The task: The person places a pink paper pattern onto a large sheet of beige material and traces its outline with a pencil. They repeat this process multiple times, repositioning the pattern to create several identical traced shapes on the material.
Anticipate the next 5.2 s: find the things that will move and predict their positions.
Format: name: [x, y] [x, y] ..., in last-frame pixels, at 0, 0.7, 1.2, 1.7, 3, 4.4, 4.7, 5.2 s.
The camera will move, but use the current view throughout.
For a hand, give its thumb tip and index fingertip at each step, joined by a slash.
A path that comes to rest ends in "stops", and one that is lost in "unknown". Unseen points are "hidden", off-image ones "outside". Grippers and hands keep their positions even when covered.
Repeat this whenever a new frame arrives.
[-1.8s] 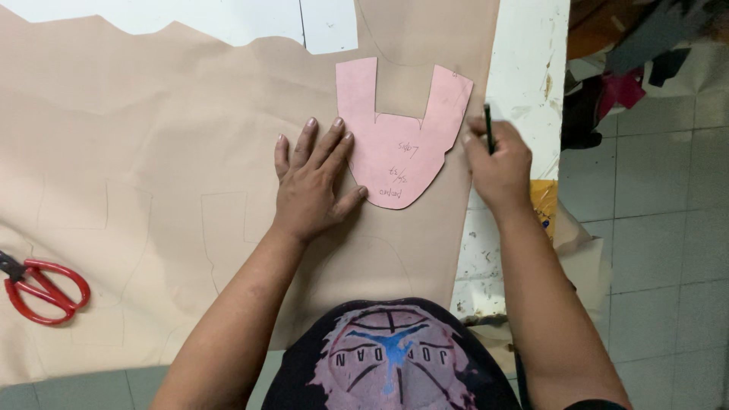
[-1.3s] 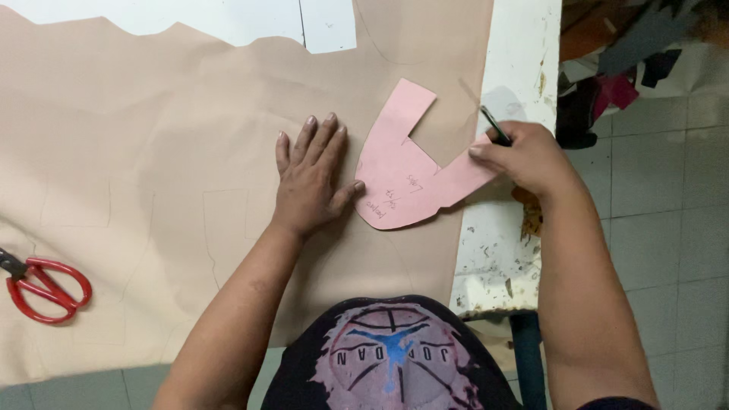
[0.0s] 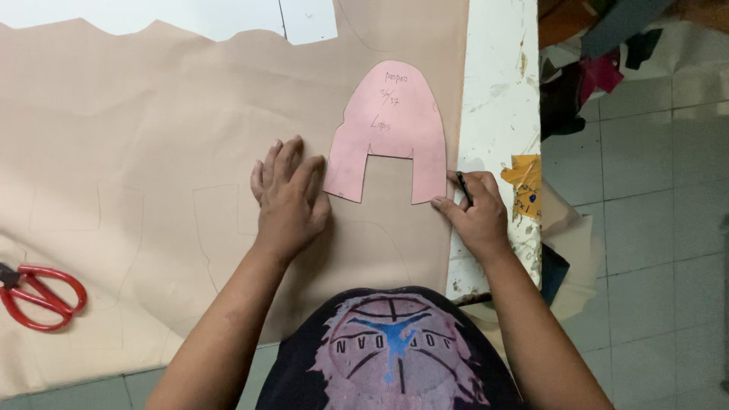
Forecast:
black pencil: [464, 188] [461, 187] [461, 193] [457, 198] [459, 194] [455, 208] stops
left hand: [320, 193]/[320, 162] [320, 198]/[320, 180] [314, 196]/[313, 182] [314, 196]/[315, 183] [312, 194]/[318, 183] [316, 196]/[317, 185] [316, 195]/[316, 184] [319, 191]/[319, 179]
right hand: [434, 204]/[451, 172] [437, 199]/[449, 172] [441, 204]/[446, 183] [440, 200]/[444, 185] [444, 195]/[447, 180] [440, 205]/[445, 192] stops

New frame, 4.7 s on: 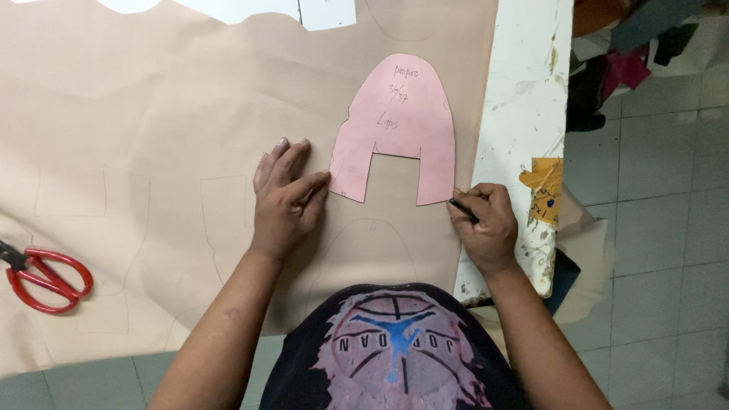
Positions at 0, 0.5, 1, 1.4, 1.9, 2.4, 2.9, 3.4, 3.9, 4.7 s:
pink paper pattern: [396, 125] [401, 124] [400, 126] [400, 129] [400, 129] [400, 129] [401, 129] [401, 129] [405, 126] [417, 110]
black pencil: [464, 211] [464, 211] [466, 212] [463, 213] [467, 216] [481, 209] [469, 212] [466, 212] [491, 140] [342, 147]
left hand: [325, 188]/[326, 176] [328, 184]/[329, 171] [327, 184]/[328, 174] [328, 186]/[328, 178] [328, 187]/[329, 179] [326, 187]/[328, 178] [328, 188]/[330, 179] [329, 194]/[339, 176] [433, 211]/[438, 163] [432, 201]/[433, 176]
right hand: [449, 206]/[455, 192] [449, 204]/[458, 195] [448, 206]/[459, 196] [449, 210]/[456, 197] [451, 209]/[458, 198] [468, 210]/[469, 198] [454, 208]/[461, 197] [452, 208]/[457, 197] [468, 156]/[468, 151] [334, 157]/[340, 153]

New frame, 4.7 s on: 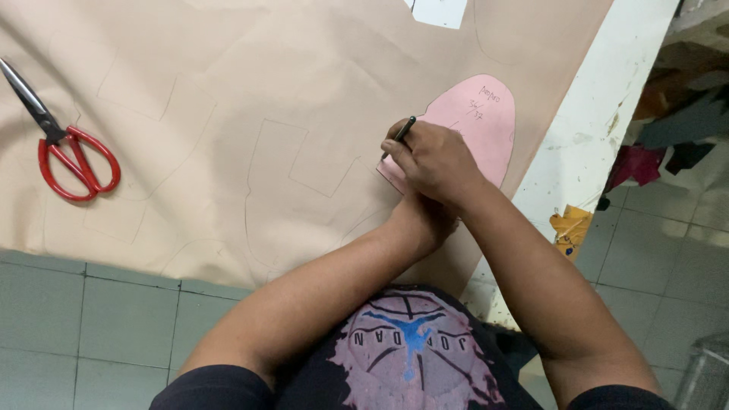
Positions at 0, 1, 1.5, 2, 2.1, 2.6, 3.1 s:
pink paper pattern: [466, 131] [456, 140] [453, 142] [451, 136] [453, 136] [465, 138] [466, 138]
black pencil: [398, 138] [522, 60] [545, 166] [510, 243] [508, 243] [475, 234] [470, 179]
left hand: [452, 219]/[459, 197] [452, 207]/[476, 184] [448, 203]/[471, 183] [438, 176]/[460, 168] [435, 171]/[455, 166] [411, 159]/[456, 135] [445, 144]/[459, 133]
right hand: [388, 144]/[393, 143] [505, 60]/[509, 61] [531, 159]/[529, 159] [495, 240]/[499, 235] [493, 239]/[498, 234] [462, 228]/[465, 223] [456, 176]/[459, 170]

